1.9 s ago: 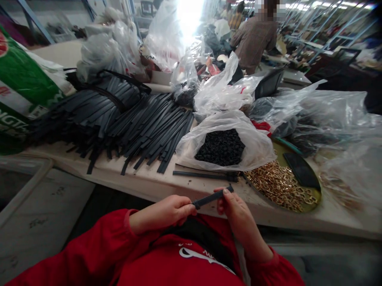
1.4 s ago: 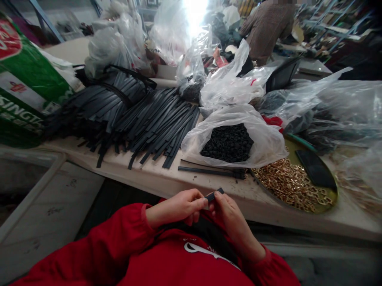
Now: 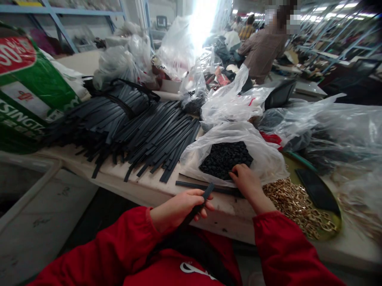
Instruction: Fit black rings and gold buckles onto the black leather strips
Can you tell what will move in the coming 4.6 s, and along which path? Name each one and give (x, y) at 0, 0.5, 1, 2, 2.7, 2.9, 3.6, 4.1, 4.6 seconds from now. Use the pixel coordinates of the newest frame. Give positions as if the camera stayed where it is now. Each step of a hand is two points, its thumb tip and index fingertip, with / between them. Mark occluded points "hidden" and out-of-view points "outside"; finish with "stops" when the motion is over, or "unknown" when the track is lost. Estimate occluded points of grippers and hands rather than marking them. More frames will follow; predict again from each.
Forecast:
black leather strip: (203, 199) (205, 208) (214, 204) (202, 202) (206, 202) (206, 208) (204, 215) (206, 217) (207, 219)
gold buckle: hidden hidden hidden hidden (213, 200) (212, 203) (202, 217) stops
left hand: (207, 201)/(212, 200) (209, 211)/(215, 209) (218, 209)/(220, 209) (207, 207)/(204, 212) (203, 207)/(203, 214) (203, 209)/(203, 218) (200, 226)/(203, 234) (200, 227)/(197, 236) (203, 223)/(200, 232)
right hand: (231, 170)/(233, 171) (280, 191)/(278, 189) (265, 194)/(266, 195) (206, 212)/(204, 215) (214, 201)/(215, 199) (213, 204)/(213, 202) (208, 217)/(206, 214) (202, 221)/(202, 219) (205, 219)/(204, 222)

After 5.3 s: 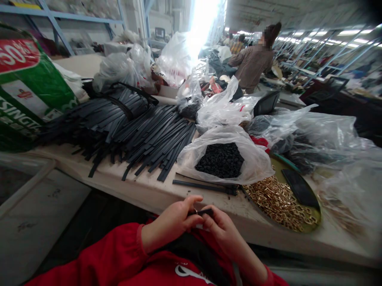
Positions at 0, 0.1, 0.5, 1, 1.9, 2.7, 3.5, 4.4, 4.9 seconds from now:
black leather strip: (201, 212) (202, 204) (199, 188) (202, 188) (199, 202) (195, 216) (197, 220) (199, 224) (200, 235)
gold buckle: (196, 212) hidden hidden hidden (197, 202) (201, 216) hidden hidden hidden
small black ring: hidden hidden hidden (210, 185) (206, 198) (199, 225) (199, 220) (200, 224) (200, 233)
left hand: (202, 217)/(203, 206) (201, 208)/(204, 207) (200, 190)/(199, 196) (204, 190)/(204, 195) (198, 206)/(206, 200) (198, 218)/(195, 213) (198, 226)/(198, 221) (201, 228)/(200, 224) (201, 232)/(201, 235)
right hand: (205, 212)/(204, 217) (216, 192)/(215, 196) (219, 171)/(218, 172) (211, 188)/(211, 183) (207, 196)/(206, 196) (201, 220)/(202, 221) (201, 218)/(203, 218) (203, 219)/(206, 223) (200, 232)/(206, 233)

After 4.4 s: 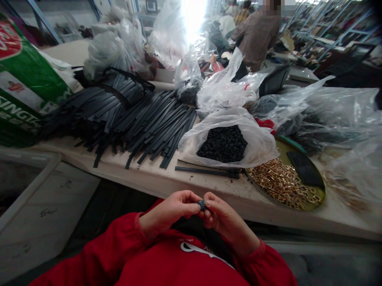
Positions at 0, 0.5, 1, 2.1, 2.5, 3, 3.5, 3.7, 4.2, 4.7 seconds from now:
black leather strip: (202, 206) (202, 215) (202, 213) (210, 195) (214, 171) (204, 175) stops
black leather strip: hidden hidden hidden hidden hidden hidden (193, 208) (202, 194) (194, 164) (201, 161)
small black ring: (202, 205) (202, 214) (204, 214) (212, 194) hidden hidden hidden hidden hidden hidden
left hand: (203, 209)/(203, 205) (203, 213)/(204, 215) (201, 216)/(194, 226) (211, 198)/(205, 200) (195, 164)/(192, 164) (167, 134)/(167, 135) (159, 235)/(157, 232) (185, 215)/(190, 209) (193, 168)/(197, 172) (200, 166)/(204, 166)
right hand: (205, 201)/(208, 204) (202, 212)/(208, 214) (209, 210)/(202, 204) (219, 192)/(215, 188) (233, 175)/(236, 171) (235, 177)/(237, 172) (213, 188)/(211, 191) (197, 194)/(196, 198) (222, 145)/(226, 145) (227, 146)/(224, 145)

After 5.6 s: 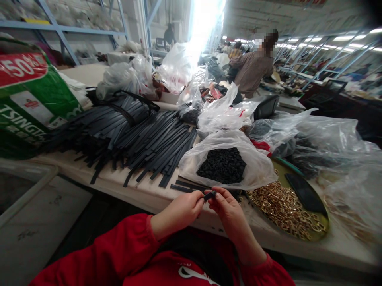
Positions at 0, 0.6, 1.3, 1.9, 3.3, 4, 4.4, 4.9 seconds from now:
black leather strip: (207, 197) (211, 199) (212, 204) (212, 204) (211, 217) (219, 220) (215, 205) (221, 196)
small black ring: (213, 195) (215, 197) (214, 202) (213, 203) hidden hidden hidden hidden
left hand: (202, 200)/(204, 207) (208, 198)/(206, 207) (212, 207)/(211, 214) (213, 207)/(212, 216) (210, 220)/(209, 230) (213, 222)/(213, 222) (212, 211)/(209, 217) (220, 200)/(218, 211)
right hand: (216, 193)/(215, 189) (219, 197)/(218, 189) (216, 202)/(218, 188) (216, 200)/(217, 188) (215, 218)/(212, 214) (212, 224)/(208, 220) (260, 194)/(255, 191) (248, 196)/(245, 198)

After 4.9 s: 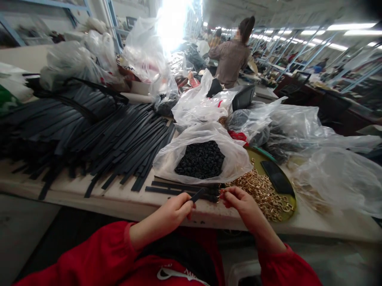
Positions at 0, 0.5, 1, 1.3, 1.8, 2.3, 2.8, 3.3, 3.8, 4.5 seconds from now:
black leather strip: (196, 197) (186, 207) (184, 224) (186, 219) (186, 217) (188, 221) (186, 221) (185, 215) (181, 195) (177, 193)
gold buckle: (222, 192) (189, 218) (180, 225) (179, 222) (181, 219) (180, 222) (180, 223) (180, 215) hidden hidden
left hand: (194, 203)/(192, 214) (183, 215)/(184, 222) (181, 232)/(182, 235) (179, 228)/(178, 232) (183, 226)/(179, 230) (184, 230)/(179, 233) (179, 227)/(178, 232) (183, 220)/(180, 217) (180, 200)/(182, 204) (181, 198)/(182, 200)
right hand: (225, 192)/(223, 194) (188, 221)/(190, 213) (182, 226)/(185, 221) (182, 221)/(183, 223) (187, 215)/(184, 221) (184, 223)/(185, 225) (186, 221)/(184, 224) (182, 218)/(182, 221) (201, 166)/(202, 167) (182, 200)/(181, 198)

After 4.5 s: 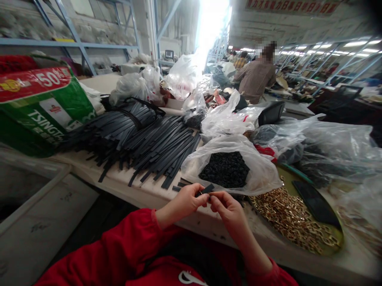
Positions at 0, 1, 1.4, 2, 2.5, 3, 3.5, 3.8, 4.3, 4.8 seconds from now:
black leather strip: (205, 191) (204, 202) (205, 211) (203, 214) (202, 213) (205, 221) (205, 229) (204, 235) (202, 235) (205, 238)
gold buckle: hidden hidden hidden (201, 215) (206, 215) (213, 223) (219, 231) (220, 236) (216, 239) (219, 242)
small black ring: hidden (209, 208) (209, 210) (208, 215) (208, 223) (207, 221) (205, 229) (204, 234) (203, 235) hidden
left hand: (209, 195)/(209, 198) (205, 205)/(205, 210) (201, 213)/(200, 222) (201, 219)/(210, 213) (204, 214)/(200, 212) (204, 223)/(205, 221) (207, 233)/(209, 231) (204, 240)/(202, 245) (201, 242)/(197, 254) (209, 243)/(197, 255)
right hand: (210, 198)/(207, 197) (211, 208)/(210, 209) (212, 211)/(211, 212) (210, 213)/(208, 211) (208, 215)/(206, 216) (211, 216)/(215, 216) (209, 224)/(210, 229) (208, 231)/(209, 237) (207, 235)/(206, 238) (210, 238)/(204, 235)

